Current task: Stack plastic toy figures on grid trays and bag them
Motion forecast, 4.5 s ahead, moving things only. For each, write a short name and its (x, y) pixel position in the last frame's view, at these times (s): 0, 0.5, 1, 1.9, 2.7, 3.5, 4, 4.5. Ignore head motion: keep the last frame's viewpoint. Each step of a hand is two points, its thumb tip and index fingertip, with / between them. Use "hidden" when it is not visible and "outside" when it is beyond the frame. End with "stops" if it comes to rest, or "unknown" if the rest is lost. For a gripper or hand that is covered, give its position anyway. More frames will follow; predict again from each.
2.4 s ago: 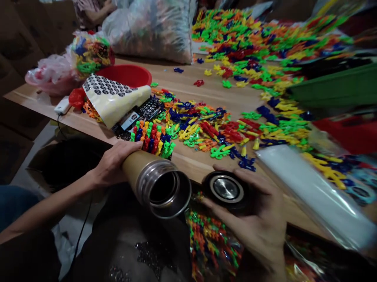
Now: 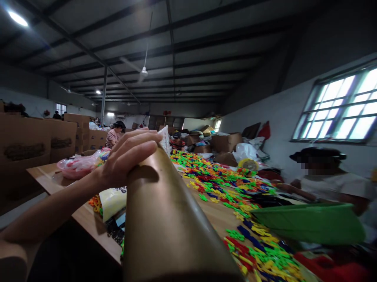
gold thermos bottle: (168, 219) (134, 254) outside outside outside outside outside outside
gold and steel thermos lid: hidden outside outside (142, 280) (121, 254) (148, 253) outside outside
left hand: (152, 180)/(157, 146) (123, 272)/(132, 231) outside outside outside outside outside outside

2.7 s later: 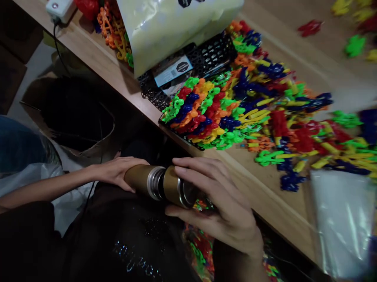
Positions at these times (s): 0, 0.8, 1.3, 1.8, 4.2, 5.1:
gold thermos bottle: (143, 180) (143, 168) (196, 193) (305, 248) hidden outside
left hand: (135, 194)/(149, 167) (140, 174)/(147, 154) (181, 190)/(190, 171) (232, 193)/(280, 166) (258, 192)/(263, 187) (240, 115)/(235, 100)
right hand: (166, 206)/(172, 169) (150, 182)/(176, 149) (216, 227)/(299, 176) (230, 221)/outside unknown

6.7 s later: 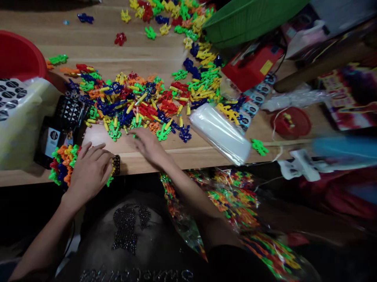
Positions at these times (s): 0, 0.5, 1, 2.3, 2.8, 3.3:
red toy figure: hidden (149, 117) (114, 148) hidden hidden hidden
orange toy figure: (154, 128) (154, 128) (154, 128) (148, 150) (127, 171) hidden
left hand: (112, 160)/(115, 158) (114, 159)/(113, 150) (111, 158)/(112, 136) (116, 158)/(120, 146) (111, 158)/(118, 144) (122, 165)/(123, 149)
right hand: (133, 139)/(126, 137) (156, 128)/(153, 125) (116, 158)/(113, 157) (140, 159)/(142, 151) (124, 172)/(124, 170) unknown

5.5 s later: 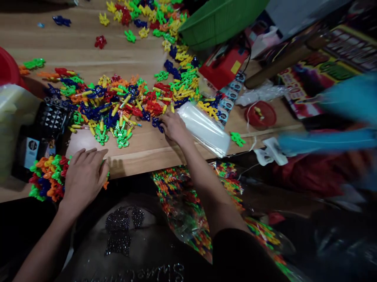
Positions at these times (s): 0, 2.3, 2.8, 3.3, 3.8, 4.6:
grid tray of stacked toy figures: (64, 177) (123, 174) (120, 164) stops
sheet of round black stickers: (13, 125) (13, 125) (13, 125) outside outside outside
left hand: (107, 160)/(107, 152) (107, 168)/(107, 151) (23, 157)/outside outside outside outside

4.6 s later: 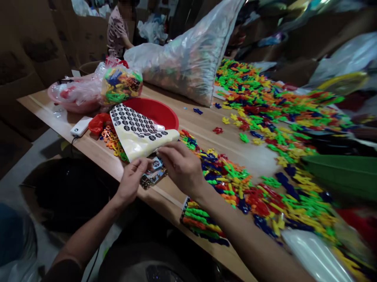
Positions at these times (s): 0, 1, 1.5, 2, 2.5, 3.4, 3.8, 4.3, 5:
grid tray of stacked toy figures: (203, 221) (203, 221) (203, 221) (203, 221) (219, 201) (220, 201) (219, 199) (220, 200) (218, 195)
round black sticker: (153, 156) (210, 274) (204, 238) (195, 226) (199, 227) (197, 226) hidden hidden hidden
left hand: (145, 158)/(144, 161) (206, 278)/(195, 278) (196, 240)/(193, 234) (192, 223)/(189, 218) (201, 224)/(184, 205) (204, 222)/(186, 206) (201, 220)/(185, 208) (202, 221)/(188, 201) (196, 217)/(187, 198)
right hand: (161, 153)/(156, 154) outside/(217, 274) (212, 246)/(211, 249) (205, 232)/(202, 232) (208, 231)/(204, 230) (204, 236)/(202, 223) (197, 235)/(199, 220) (200, 239)/(199, 222) (210, 247)/(204, 234)

